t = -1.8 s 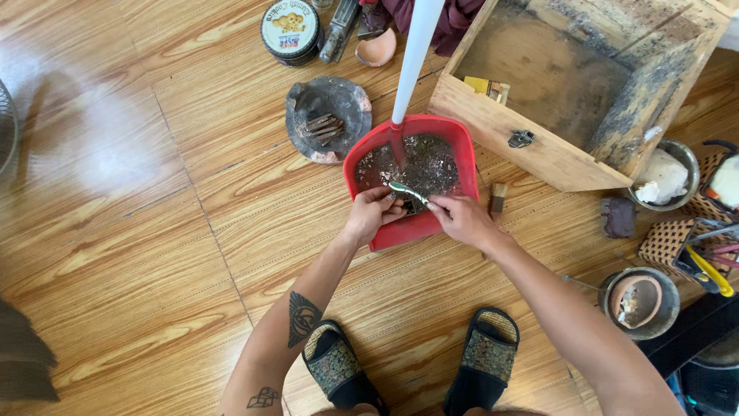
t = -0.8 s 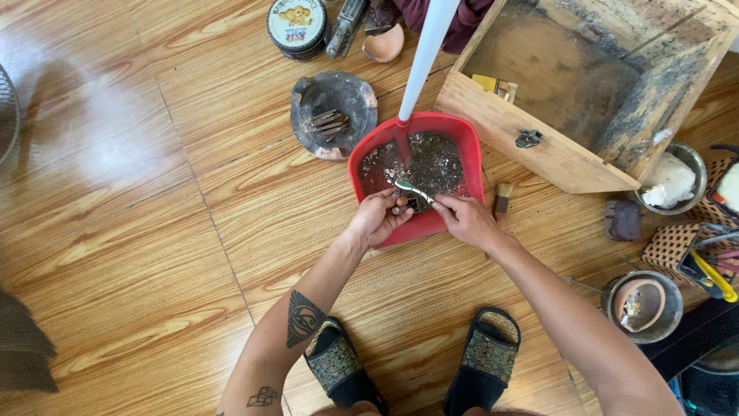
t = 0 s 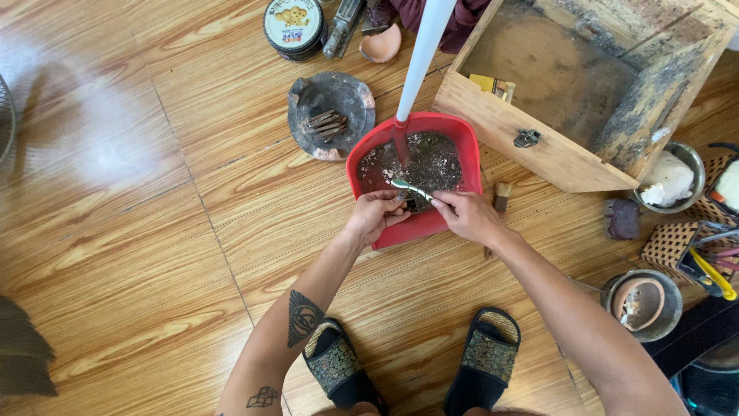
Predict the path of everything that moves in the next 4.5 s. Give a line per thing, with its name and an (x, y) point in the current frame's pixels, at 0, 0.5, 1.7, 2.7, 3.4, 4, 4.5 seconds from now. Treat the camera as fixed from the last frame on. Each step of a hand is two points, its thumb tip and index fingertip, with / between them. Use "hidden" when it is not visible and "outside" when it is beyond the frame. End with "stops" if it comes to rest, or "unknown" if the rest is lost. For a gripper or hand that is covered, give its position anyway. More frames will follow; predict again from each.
green and white toothbrush: (420, 192) (416, 194) (434, 181) (439, 185) (438, 176) (443, 151) (429, 175)
small rusty metal bit: hidden hidden hidden hidden (390, 171) (422, 194) (393, 183)
left hand: (403, 197)/(404, 193) (398, 202)/(397, 194) (390, 194)/(391, 192) (393, 211)/(392, 208) (396, 184)/(391, 188) (414, 199)/(423, 199) (393, 186)/(394, 181)
right hand: (440, 200)/(431, 194) (437, 203)/(431, 199) (447, 200)/(444, 194) (453, 204)/(449, 198) (447, 196)/(444, 190) (436, 180)/(435, 179) (439, 192)/(438, 194)

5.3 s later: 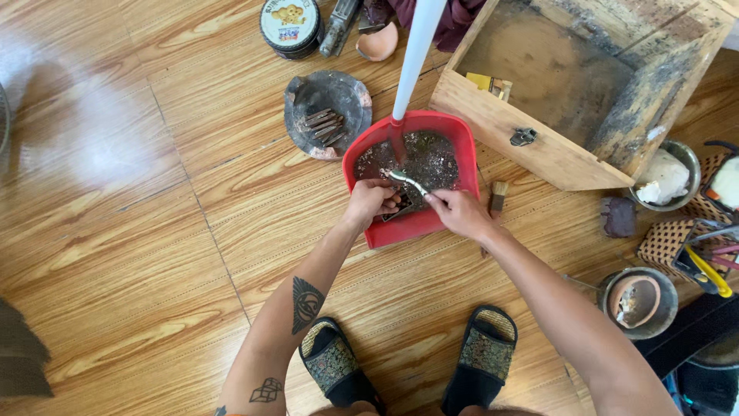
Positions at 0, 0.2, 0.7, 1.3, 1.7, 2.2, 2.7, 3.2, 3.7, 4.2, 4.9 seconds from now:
right hand: (433, 197)/(430, 207) (435, 197)/(433, 205) (436, 196)/(433, 196) (433, 201)/(433, 210) (434, 199)/(433, 206) (434, 200)/(430, 204) (433, 200)/(431, 196) stops

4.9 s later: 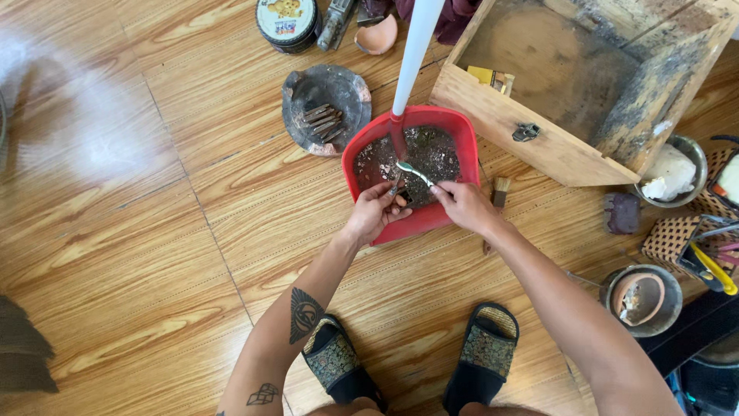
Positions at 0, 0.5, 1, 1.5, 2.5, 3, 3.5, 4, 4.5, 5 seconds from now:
green and white toothbrush: (423, 177) (422, 176) (426, 177) (427, 175) (428, 178) (421, 185) (419, 187) (415, 191) stops
left hand: (393, 193)/(400, 184) (393, 194)/(400, 182) (392, 193)/(399, 182) (391, 191)/(403, 182) (399, 187)/(394, 183) (398, 194)/(401, 181) (396, 195)/(390, 169) (393, 192)/(383, 165) (398, 199)/(377, 166) (396, 197)/(368, 167)

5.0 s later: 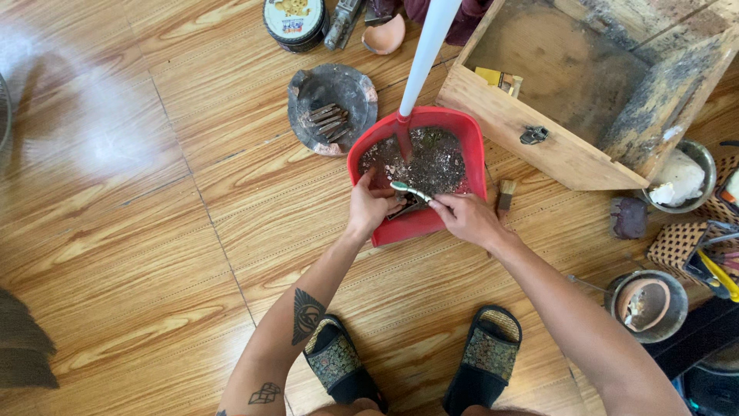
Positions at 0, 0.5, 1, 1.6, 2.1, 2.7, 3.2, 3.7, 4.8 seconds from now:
green and white toothbrush: (419, 193) (421, 194) (426, 188) (421, 193) (426, 187) (430, 193) (434, 182) (424, 191) (433, 185)
left hand: (400, 197)/(372, 166) (399, 197)/(377, 166) (399, 195)/(382, 166) (394, 191)/(395, 175) (402, 200)/(406, 183) stops

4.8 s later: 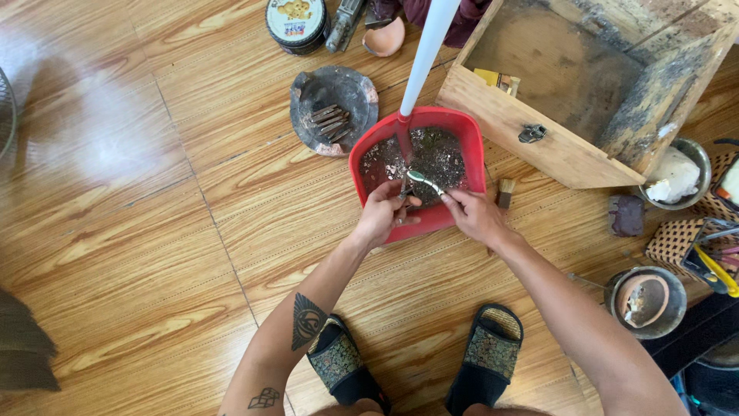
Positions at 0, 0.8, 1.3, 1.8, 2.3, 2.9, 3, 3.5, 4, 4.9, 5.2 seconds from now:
green and white toothbrush: (433, 185) (433, 183) (434, 179) (428, 188) (423, 196) (432, 185) (426, 190) (431, 188) (432, 183) (424, 187) (430, 192)
small rusty metal bit: (404, 186) (404, 192) (404, 192) (402, 194) (402, 196) (404, 194) (403, 194) (403, 190) (398, 189) (397, 188) (321, 120)
left hand: (402, 199)/(408, 181) (400, 199)/(410, 186) (403, 203)/(409, 189) (406, 202)/(408, 188) (402, 203)/(405, 191) (402, 204)/(407, 188) (402, 202)/(406, 186) (400, 203)/(406, 188) (397, 200)/(404, 186) (394, 195)/(406, 185) (331, 142)/(339, 131)

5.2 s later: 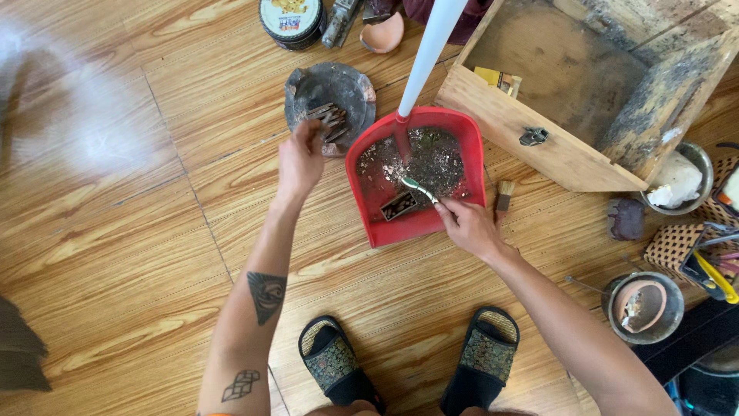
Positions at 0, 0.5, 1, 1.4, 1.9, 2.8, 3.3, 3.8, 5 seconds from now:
green and white toothbrush: (428, 194) (430, 200) (436, 187) (437, 191) (438, 190) (436, 160) (422, 185) (426, 178) (427, 179)
small rusty metal bit: hidden hidden hidden hidden hidden (417, 210) (390, 184) stops
left hand: (327, 142)/(335, 131) (308, 129)/(313, 112) (398, 214)/(392, 209) (390, 213)/(389, 210) (392, 204)/(389, 202) (409, 221)/(413, 212) (391, 190)/(398, 192) (387, 187)/(394, 191) (396, 188)/(398, 186)
right hand: (439, 209)/(437, 205) (442, 215)/(438, 211) (447, 206)/(443, 204) (448, 210)/(444, 208) (448, 212)/(445, 209) (422, 198)/(424, 187) (434, 203)/(429, 198) (437, 198)/(431, 196) (438, 196)/(432, 194)

